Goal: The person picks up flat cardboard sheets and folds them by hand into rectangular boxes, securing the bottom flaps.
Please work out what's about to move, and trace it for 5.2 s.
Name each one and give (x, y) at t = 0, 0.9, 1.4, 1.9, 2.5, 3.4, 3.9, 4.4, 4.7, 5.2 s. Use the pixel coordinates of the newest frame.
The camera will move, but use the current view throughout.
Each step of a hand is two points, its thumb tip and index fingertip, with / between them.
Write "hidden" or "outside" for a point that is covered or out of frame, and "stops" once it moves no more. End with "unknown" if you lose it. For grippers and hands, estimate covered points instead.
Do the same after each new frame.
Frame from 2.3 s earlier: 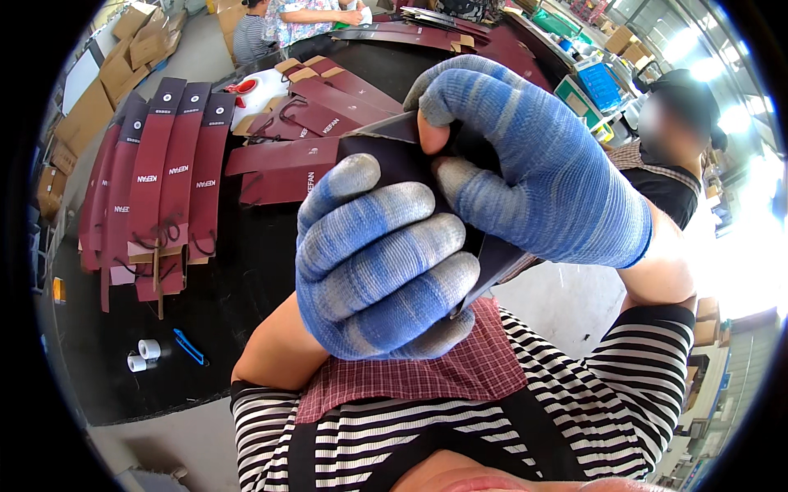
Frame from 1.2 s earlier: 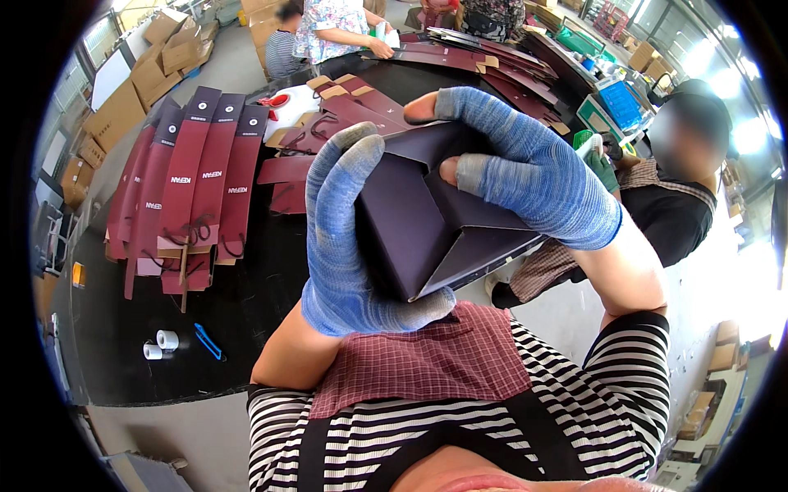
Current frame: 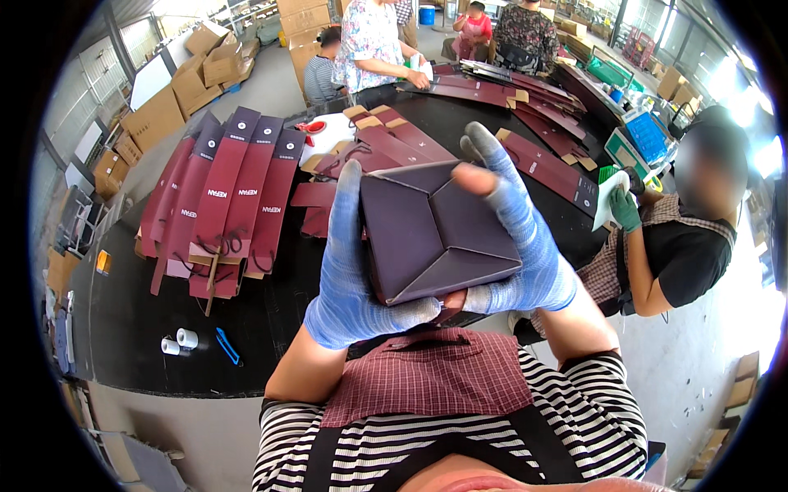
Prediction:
maroon and navy cardboard box: (437, 231) (357, 157) (177, 154) (191, 187) stops
maroon and navy cardboard box: (313, 207) (313, 207) (313, 207) (313, 207) (420, 187) (456, 178) (405, 189) (388, 201) (388, 210) (426, 197)
left hand: (442, 315)/(362, 174) (313, 259)/(250, 196) (192, 159)/(166, 133) (344, 290)/(330, 266) (348, 303)/(334, 282) (400, 183)/(392, 155) (349, 226)/(347, 191) (354, 270)/(351, 219) (362, 261)/(357, 228) (413, 272)/(407, 227)
right hand: (450, 313)/(454, 189) (550, 191)/(540, 157) (502, 268)/(496, 258) (472, 306)/(467, 300) (501, 245)/(506, 244) (566, 205)/(569, 196) (471, 190)/(479, 148) (472, 236)/(445, 143) (459, 243)/(440, 146) (495, 113)/(470, 82)

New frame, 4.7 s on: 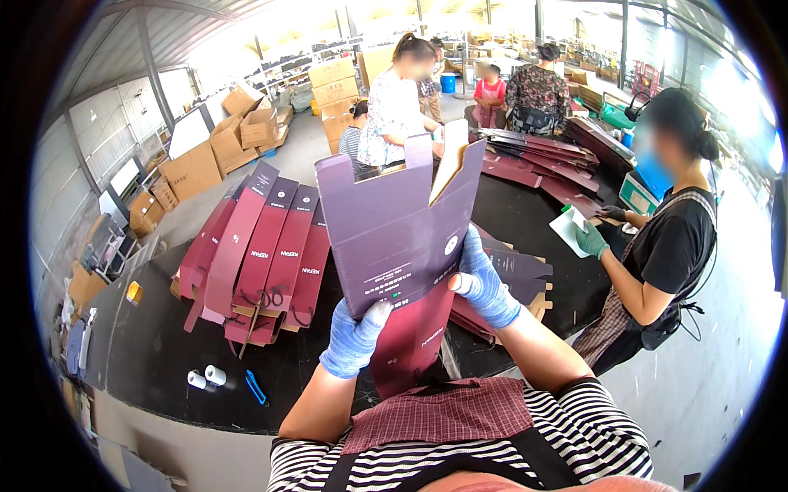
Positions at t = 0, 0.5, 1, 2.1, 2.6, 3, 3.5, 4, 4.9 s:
maroon and navy cardboard box: (404, 264) (434, 254) (469, 259) (394, 303) (381, 313) (392, 302) (383, 280) (342, 288) (365, 276)
left hand: (382, 304)/(380, 279) (424, 314)/(419, 278) (466, 342)/(445, 271) (315, 249)/(317, 231) (296, 281)/(293, 254) (303, 267)/(285, 247) (323, 243)/(282, 178) (307, 247)/(280, 208) (353, 325)/(326, 265)
right hand: (453, 285)/(447, 213) (477, 182)/(465, 158) (436, 168)/(415, 150) (345, 240)/(351, 242) (361, 247)/(336, 239) (412, 342)/(397, 310) (396, 335)/(371, 282) (351, 356)/(341, 280) (369, 342)/(386, 221)

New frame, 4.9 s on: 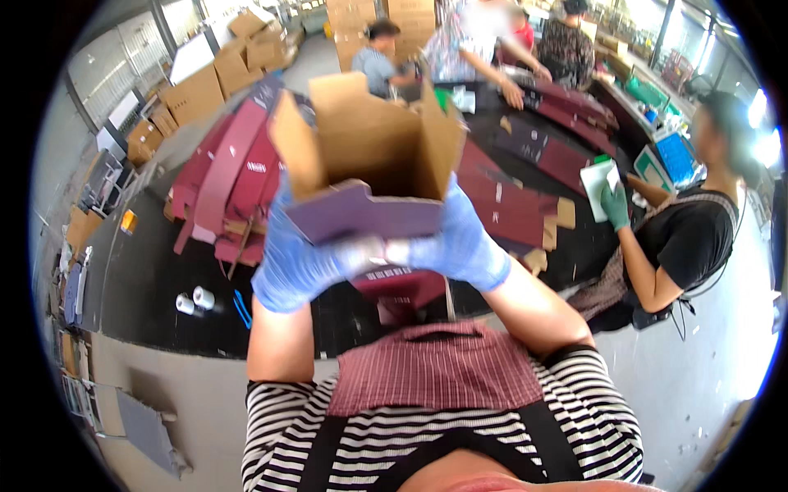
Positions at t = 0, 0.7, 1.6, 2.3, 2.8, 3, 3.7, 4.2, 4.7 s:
maroon and navy cardboard box: (372, 191) (265, 206) (294, 230) (290, 245) (295, 215) (335, 187) (353, 287) (346, 322) (369, 296)
left hand: (360, 240)/(334, 169) (95, 205)/(99, 172) (211, 250)/(196, 194) (185, 274)/(188, 211) (213, 253)/(204, 207) (319, 235)/(303, 199) (376, 362)/(337, 222) (342, 401)/(325, 244) (360, 335)/(318, 224)
right hand: (377, 262)/(409, 127) (411, 207)/(424, 156) (436, 255)/(434, 248) (427, 259)/(426, 242) (424, 250)/(426, 240) (442, 189)/(440, 176) (423, 365)/(388, 276) (398, 407)/(376, 318) (395, 364)/(390, 218)

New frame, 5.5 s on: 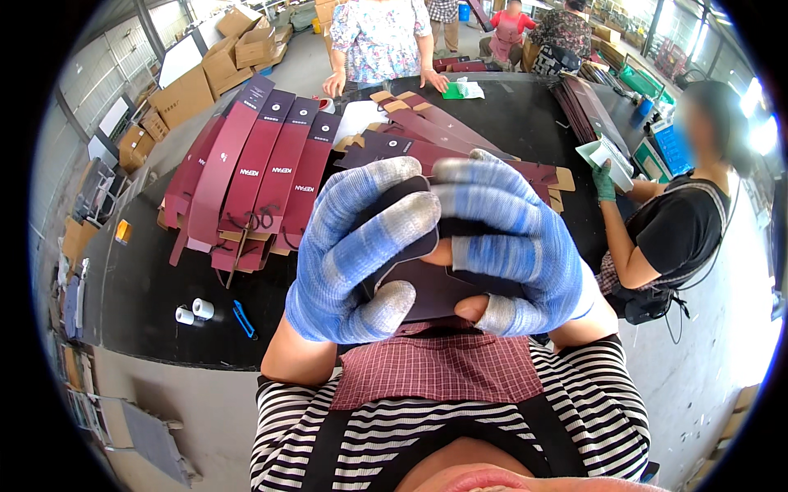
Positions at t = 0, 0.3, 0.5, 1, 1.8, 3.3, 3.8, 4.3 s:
maroon and navy cardboard box: (425, 258) (504, 168) (551, 149) (533, 216) (490, 257) (461, 217) (529, 189) (400, 207)
left hand: (413, 292)/(430, 208) (451, 231)/(463, 155) (497, 241)/(492, 168) (459, 287)/(472, 232) (426, 325)/(426, 275) (437, 278)/(398, 163) (442, 302)/(418, 221) (352, 231)/(346, 224)
right hand: (456, 316)/(426, 252) (500, 282)/(496, 132) (518, 274)/(514, 148) (493, 312)/(500, 229) (459, 340)/(471, 262) (439, 288)/(471, 174) (582, 213)/(564, 179) (450, 254)/(456, 245)

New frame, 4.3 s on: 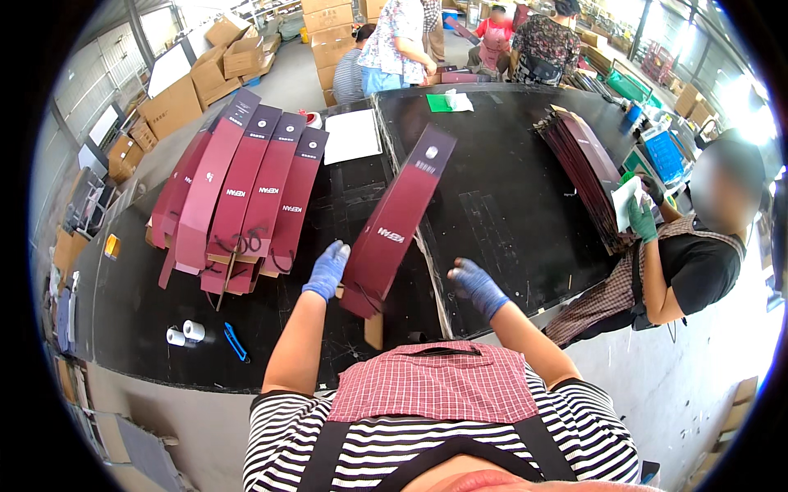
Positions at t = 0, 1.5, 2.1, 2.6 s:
maroon and navy cardboard box: (396, 224) (346, 182) (352, 194) (352, 194)
left hand: (346, 248)/(339, 240) (367, 264)/(358, 245) (414, 304)/(410, 281) (611, 337)/(623, 325)
right hand: (448, 270)/(453, 261) (393, 285)/(390, 283) (489, 319)/(486, 319) (493, 303)/(487, 304)

